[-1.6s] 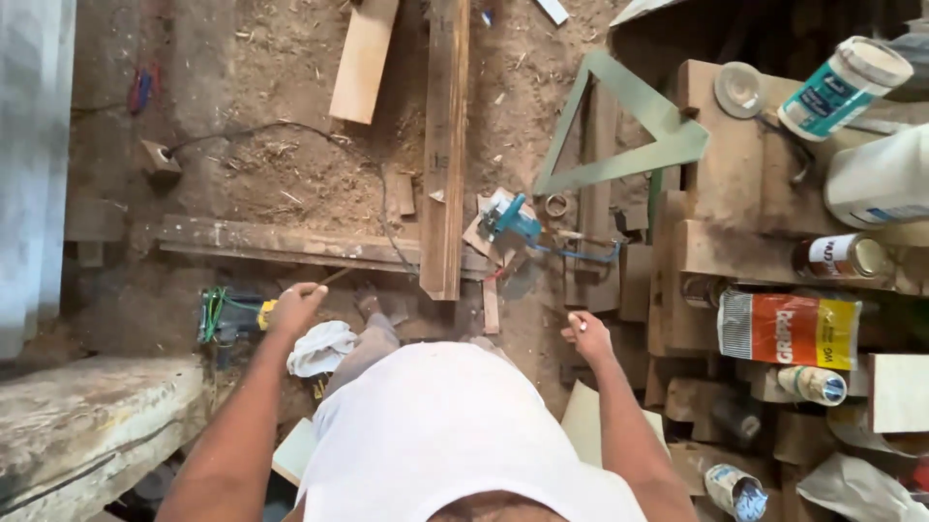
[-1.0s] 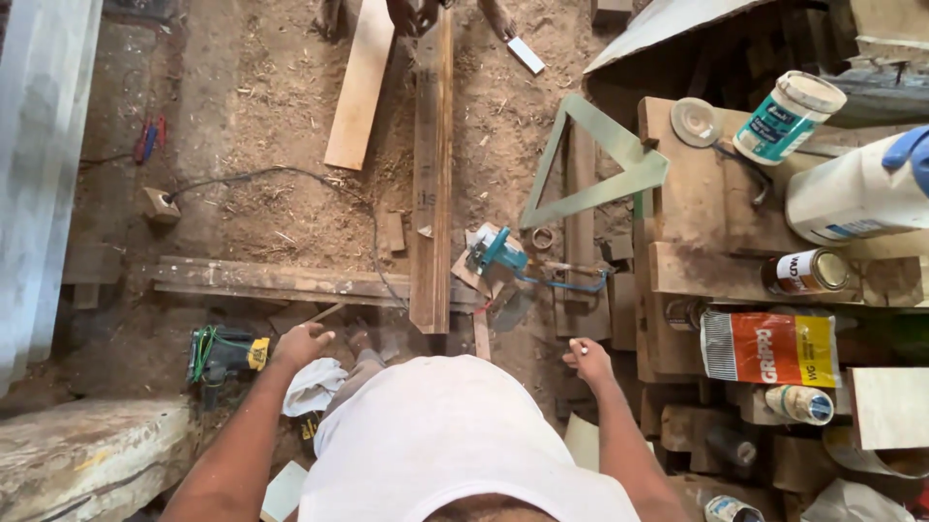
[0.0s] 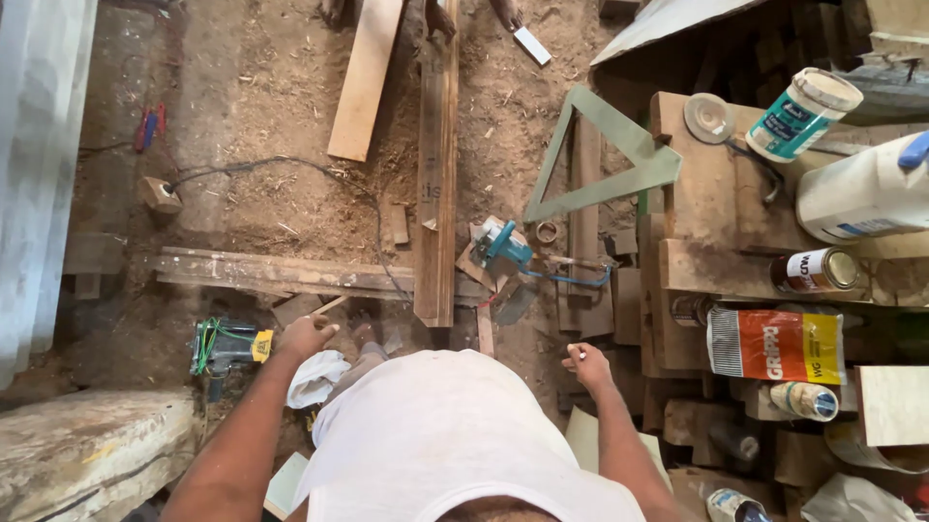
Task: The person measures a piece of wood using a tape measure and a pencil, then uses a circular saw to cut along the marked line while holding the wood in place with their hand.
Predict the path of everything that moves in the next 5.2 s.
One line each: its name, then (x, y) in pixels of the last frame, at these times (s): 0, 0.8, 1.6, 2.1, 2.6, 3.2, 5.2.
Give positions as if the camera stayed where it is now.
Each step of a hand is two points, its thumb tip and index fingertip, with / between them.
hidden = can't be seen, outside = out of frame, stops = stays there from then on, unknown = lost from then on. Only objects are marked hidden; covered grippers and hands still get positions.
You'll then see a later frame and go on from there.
pink pencil: (579, 354) (583, 353) (581, 363) (558, 338) (558, 354) (560, 343) (440, 329)
left hand: (337, 329)/(325, 320) (332, 330)/(323, 324) (336, 340)/(324, 333) (337, 342)/(316, 319) (353, 352)/(337, 336) (364, 350)/(348, 338) (425, 313)/(415, 290)
right hand: (566, 344)/(566, 348) (568, 340)/(572, 341) (568, 351)/(571, 354) (541, 337)/(550, 324) (543, 350)/(551, 342) (544, 337)/(551, 330) (430, 332)/(442, 316)

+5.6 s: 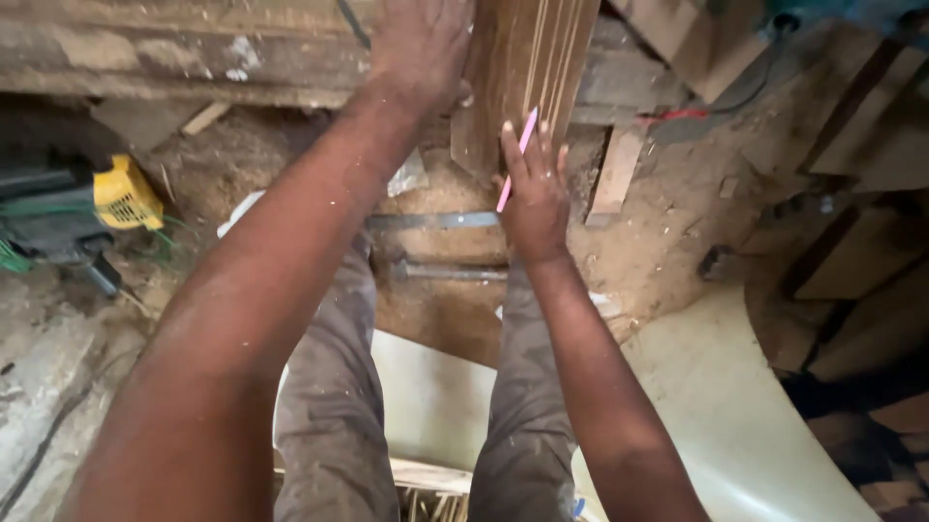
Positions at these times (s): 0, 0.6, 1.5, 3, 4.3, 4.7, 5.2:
pink pencil: (517, 157) (548, 29) (539, 34) stops
left hand: (460, 94)/outside (439, 14)/outside (451, 34)/outside (416, 83)/outside (446, 22)/outside (432, 10)/outside (426, 28)/outside
right hand: (497, 179)/(506, 124) (521, 138)/(534, 19) (545, 82)/(539, 22) (544, 89)/(537, 21) (543, 85)/(537, 21) (538, 89)/(539, 19) (536, 93)/(534, 21)

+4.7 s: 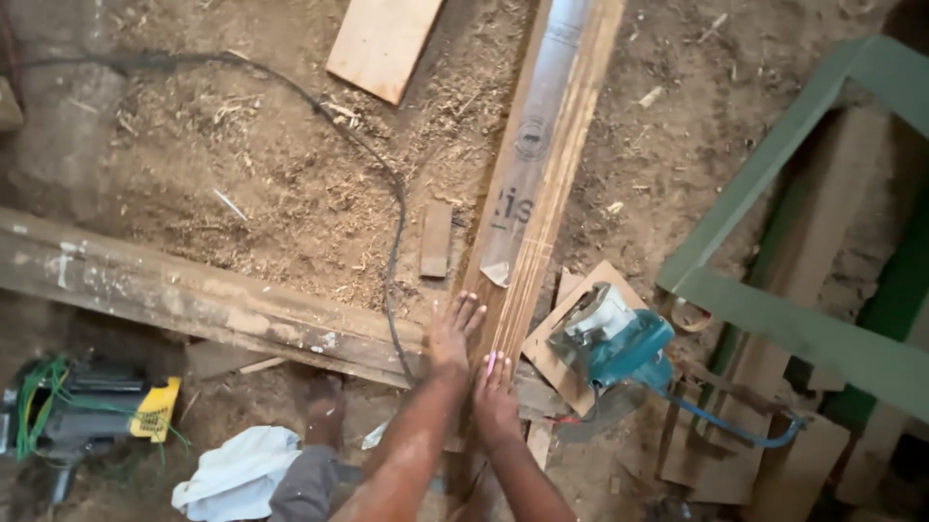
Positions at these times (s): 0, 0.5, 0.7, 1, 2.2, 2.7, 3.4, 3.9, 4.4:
left hand: (438, 340)/(485, 304) (435, 349)/(486, 300) (432, 381)/(483, 310) (424, 368)/(484, 304) (421, 375)/(480, 304) (433, 363)/(479, 306) (421, 355)/(481, 303) (434, 365)/(483, 303) (451, 338)/(479, 302)

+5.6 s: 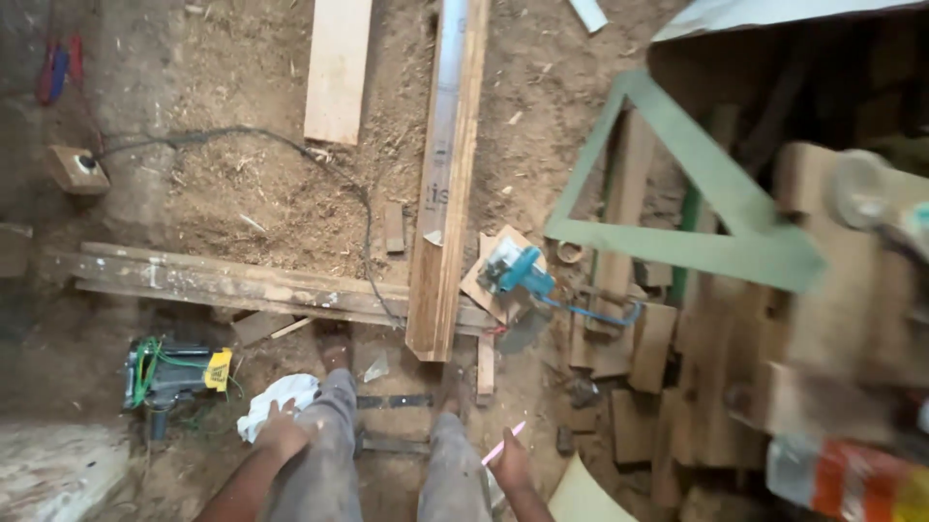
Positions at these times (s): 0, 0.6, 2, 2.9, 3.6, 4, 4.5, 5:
pink pencil: (502, 444) (555, 434) (582, 502) (578, 512) (442, 437) (414, 429) stops
left hand: (328, 422)/(293, 394) (267, 429)/(240, 396) (273, 470)/(246, 438) (291, 477)/(250, 446) (419, 357)/(403, 346) (405, 348)/(399, 341) (416, 346)/(404, 330) (371, 299)/(363, 286)
right hand: (489, 456)/(503, 419) (532, 443)/(552, 416) (565, 494)/(574, 490) (558, 501)/(568, 479) (429, 413)/(432, 413) (404, 417)/(400, 415) (407, 413)/(403, 413) (409, 408)/(404, 409)

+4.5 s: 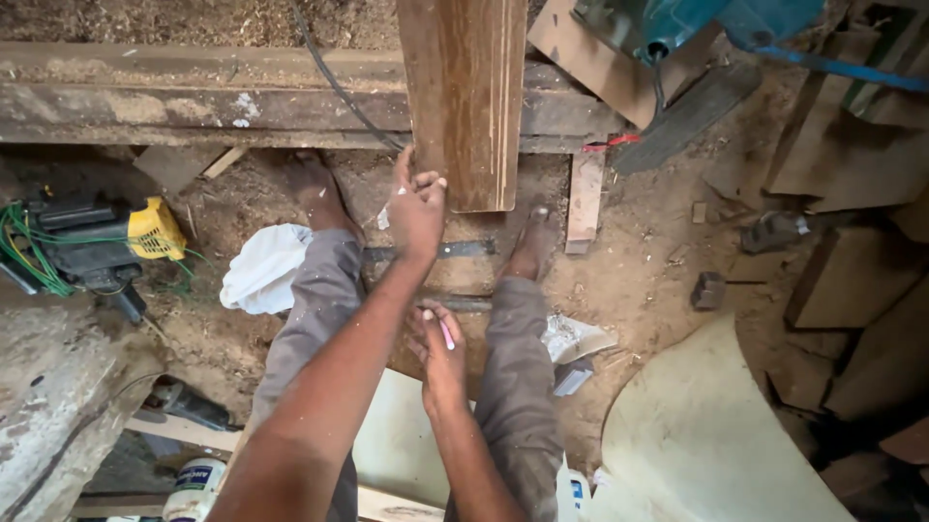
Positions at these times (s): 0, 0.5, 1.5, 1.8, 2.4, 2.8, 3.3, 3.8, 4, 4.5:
pink pencil: (446, 332) (448, 327) (440, 313) (440, 311) (437, 320) (443, 326) (482, 264) (480, 245) stops
light wooden plank: hidden hidden hidden outside (375, 59) (368, 130) (396, 133) (412, 137) stops
left hand: (437, 182)/(410, 149) (322, 86)/(296, 56) outside outside unknown
right hand: (427, 316)/(424, 308) (430, 309)/(428, 297) (422, 293)/(422, 286) (421, 294)/(420, 286) (421, 298)/(417, 291) (426, 306)/(421, 298) (463, 247)/(470, 241) (460, 227)/(464, 224) stops

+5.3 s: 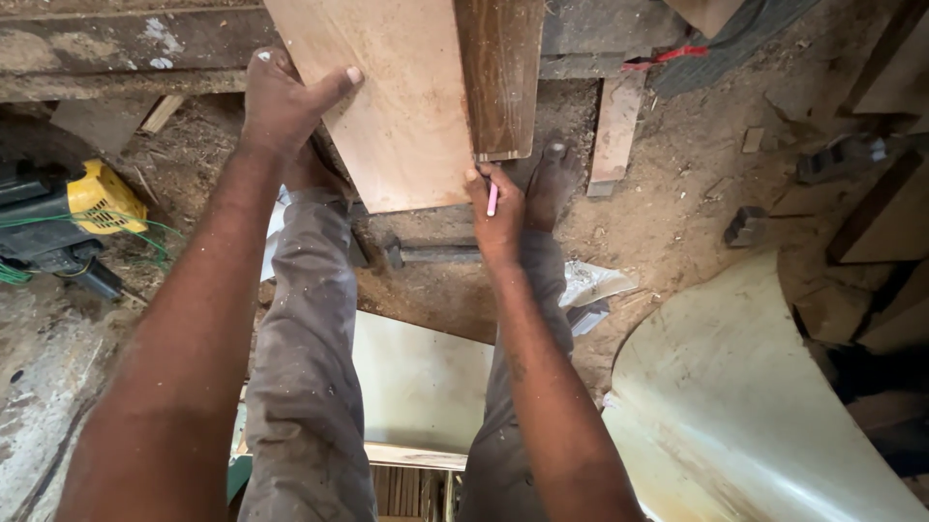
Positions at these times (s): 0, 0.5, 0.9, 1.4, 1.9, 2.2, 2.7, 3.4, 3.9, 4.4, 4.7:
pink pencil: (492, 197) (489, 196) (493, 197) (494, 196) (494, 201) (494, 196) (756, 95) (714, 111) (686, 153) stops
light wooden plank: (388, 101) (389, 99) (390, 96) (389, 103) (389, 103) (378, 90) outside outside outside outside (351, 5)
left hand: (353, 79)/(337, 61) (354, 72)/(298, 53) (359, 74)/(341, 63) (351, 79)/(314, 83) (452, 121)/outside (451, 120)/outside (411, 65)/outside (431, 64)/outside (441, 76)/outside (437, 110)/outside (440, 97)/outside
right hand: (468, 174)/(472, 172) (470, 174)/(472, 171) (467, 175)/(470, 179) (468, 175)/(473, 170) (468, 179)/(474, 173) (471, 178)/(473, 169) (712, 74)/(704, 72) (690, 140)/(691, 142) outside unknown

